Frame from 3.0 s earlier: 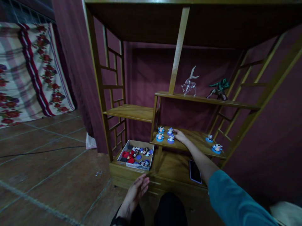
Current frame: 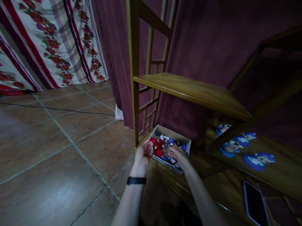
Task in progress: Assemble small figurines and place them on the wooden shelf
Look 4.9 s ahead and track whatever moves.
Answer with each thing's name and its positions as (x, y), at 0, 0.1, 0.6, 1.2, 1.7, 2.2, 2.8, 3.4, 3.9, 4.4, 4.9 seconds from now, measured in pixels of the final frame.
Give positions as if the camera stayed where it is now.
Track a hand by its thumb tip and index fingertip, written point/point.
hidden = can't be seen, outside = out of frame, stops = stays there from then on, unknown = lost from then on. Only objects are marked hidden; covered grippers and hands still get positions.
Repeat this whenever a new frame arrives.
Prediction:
round purple base: (170, 144) (170, 148) (162, 140) (145, 140) (144, 140) (147, 141) (157, 141) (168, 144) (171, 144) stops
purple and white figurine: (173, 161) (173, 161) (173, 161) (173, 161) (166, 158) (166, 154) (174, 146) stops
left hand: (150, 145)/(149, 141) (153, 144)/(154, 140) (163, 143)/(160, 142) (145, 142)/(146, 140) (144, 142)/(144, 140) (147, 142)/(148, 140) (157, 142)/(157, 141) (168, 146)/(168, 144) (173, 146)/(173, 145) (172, 146)/(171, 147) (171, 147)/(171, 148)
right hand: (170, 148)/(169, 147) (171, 149)/(170, 148) (177, 144)/(172, 145) (176, 161)/(172, 163) (168, 156)/(166, 156) (166, 156)/(166, 154) (178, 146)/(175, 146) (175, 148)/(176, 145) (177, 147)/(176, 143) (176, 148)/(175, 142) (175, 149)/(173, 143)

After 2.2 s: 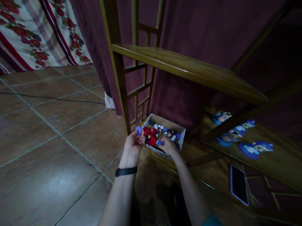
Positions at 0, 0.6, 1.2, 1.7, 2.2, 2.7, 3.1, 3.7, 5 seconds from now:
round purple base: (138, 131) (150, 131) (161, 134) (165, 134) (165, 133) (165, 134) (165, 134) (166, 134) (165, 136)
purple and white figurine: (160, 143) (168, 135) (168, 135) (170, 136) (169, 136) (168, 137) (168, 137) (169, 134) (164, 133)
left hand: (139, 132)/(139, 129) (150, 132)/(150, 130) (162, 136)/(162, 134) (166, 135)/(167, 135) (165, 136)/(165, 136) (165, 136)/(164, 137) (165, 137)/(164, 137) (165, 137)/(165, 138) (163, 137)/(162, 134)
right hand: (160, 146)/(160, 144) (172, 135)/(169, 136) (169, 138)/(170, 134) (170, 137)/(170, 132) (170, 138)/(169, 131) (169, 138)/(167, 133) (169, 139)/(167, 133) (170, 136)/(169, 130) (167, 136)/(166, 131)

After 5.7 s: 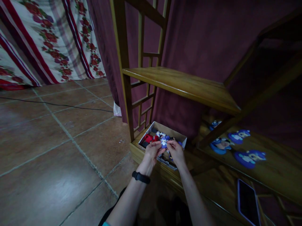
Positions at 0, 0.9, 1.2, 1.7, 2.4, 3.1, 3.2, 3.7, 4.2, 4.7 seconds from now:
round purple base: (164, 146) (166, 140) stops
purple and white figurine: (164, 142) (166, 141) (166, 140) (165, 140) (167, 144) (165, 141) (165, 139) (163, 135) stops
left hand: (162, 145)/(161, 142) (164, 141)/(163, 138) (164, 140)/(164, 138) (163, 141)/(162, 139) (163, 141)/(163, 135) (162, 140)/(162, 135) (162, 140)/(162, 135) stops
right hand: (167, 144)/(166, 143) (170, 142)/(169, 140) (169, 141)/(169, 140) (170, 142)/(169, 141) (171, 142)/(170, 140) (170, 142)/(169, 140) stops

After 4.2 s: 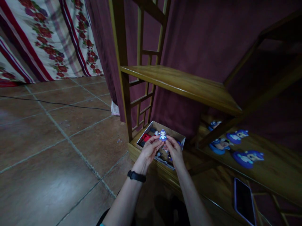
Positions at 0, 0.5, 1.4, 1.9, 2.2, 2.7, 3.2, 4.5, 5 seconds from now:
purple and white figurine: (163, 134) (163, 135) (163, 138) (166, 139) (168, 140) (168, 139) (168, 139) (164, 141) (164, 140)

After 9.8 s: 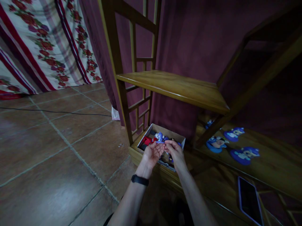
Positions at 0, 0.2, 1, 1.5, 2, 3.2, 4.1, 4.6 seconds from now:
left hand: (157, 142)/(161, 142) (158, 142)/(161, 142) (160, 143)/(160, 140) (163, 145)/(161, 137) (162, 144)/(161, 137) (162, 146)/(161, 137) (160, 143)/(161, 140) (160, 142)/(161, 142)

